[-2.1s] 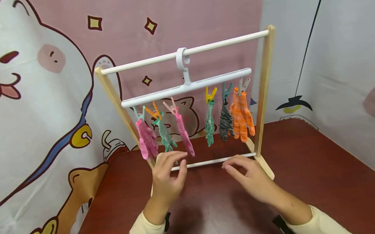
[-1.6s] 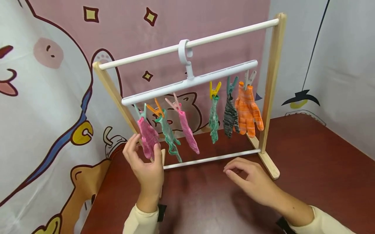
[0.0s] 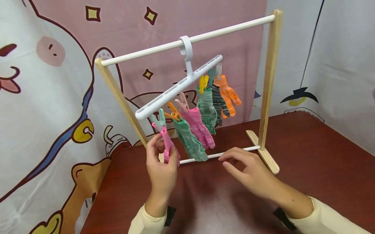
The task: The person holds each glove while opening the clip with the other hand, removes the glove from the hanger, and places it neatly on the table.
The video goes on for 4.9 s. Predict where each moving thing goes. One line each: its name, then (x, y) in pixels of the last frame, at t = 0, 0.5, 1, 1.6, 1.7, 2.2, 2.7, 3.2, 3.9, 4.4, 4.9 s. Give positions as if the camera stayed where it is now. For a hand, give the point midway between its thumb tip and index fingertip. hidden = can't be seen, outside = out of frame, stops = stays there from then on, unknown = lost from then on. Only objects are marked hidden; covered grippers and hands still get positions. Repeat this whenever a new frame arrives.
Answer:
pink knit glove: (170, 146) (181, 149) (194, 151) (206, 152) (205, 152) (202, 157) (197, 161) (195, 166) (197, 167) (201, 169) (202, 171)
left hand: (173, 141) (188, 148) (202, 155) (205, 158) (204, 159) (188, 152) (194, 150) (197, 154) (200, 155) (205, 157) (205, 157)
right hand: (225, 164) (207, 156) (205, 153) (210, 154) (211, 154) (210, 157) (206, 161) (203, 165) (210, 155) (210, 150) (203, 143)

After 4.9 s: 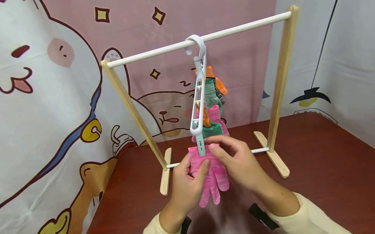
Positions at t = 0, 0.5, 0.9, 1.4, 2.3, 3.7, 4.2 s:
right hand: (210, 144) (206, 139) (205, 136) stops

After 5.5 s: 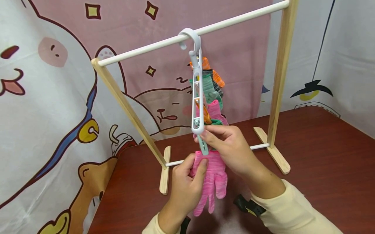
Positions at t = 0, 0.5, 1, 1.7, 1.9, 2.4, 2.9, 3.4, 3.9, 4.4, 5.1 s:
right hand: (202, 133) (202, 132) (202, 131) (203, 131) (203, 133) (211, 130) (221, 125) (244, 119) (269, 112) (278, 108) (273, 119)

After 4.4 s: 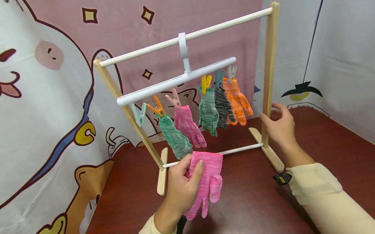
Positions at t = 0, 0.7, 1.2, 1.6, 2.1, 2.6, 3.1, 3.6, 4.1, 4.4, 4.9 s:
pink knit glove: (207, 181) (207, 176) (206, 175) (213, 177) (189, 175) (161, 178) (147, 174) (146, 170) (149, 170) (149, 172) (151, 174)
left hand: (207, 166) (208, 164) (207, 164) (210, 166) (184, 165) (154, 164) (141, 159) (143, 157) (144, 159) (146, 160) (148, 165)
right hand: (271, 108) (267, 119) (268, 122) stops

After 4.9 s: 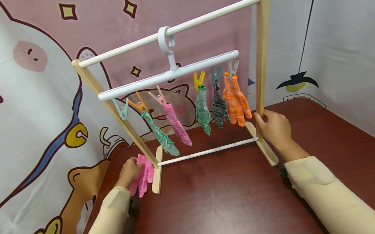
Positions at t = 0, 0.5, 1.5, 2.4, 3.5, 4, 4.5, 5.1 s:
green knit glove: (161, 136) (161, 136) (161, 136) (161, 136) (164, 139) (165, 141) (171, 142) (179, 148)
left hand: (143, 164) (144, 166) (139, 154) (152, 144) (156, 128) (153, 129) (169, 132) (178, 137)

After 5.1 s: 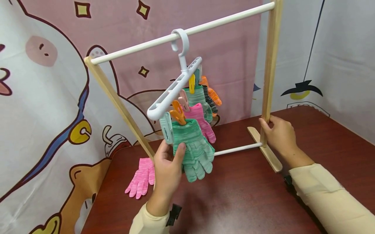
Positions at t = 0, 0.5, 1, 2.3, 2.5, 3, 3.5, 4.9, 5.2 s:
green knit glove: (192, 148) (190, 149) (191, 149) (195, 157) (195, 158) (195, 158) (195, 159) (197, 162) (198, 163)
left hand: (186, 138) (185, 140) (186, 139) (190, 144) (190, 145) (191, 145) (191, 146) (193, 147) (194, 149)
right hand: (267, 122) (266, 121) (274, 108) (237, 132) (228, 131) (205, 124) (188, 116) (181, 114) (181, 113)

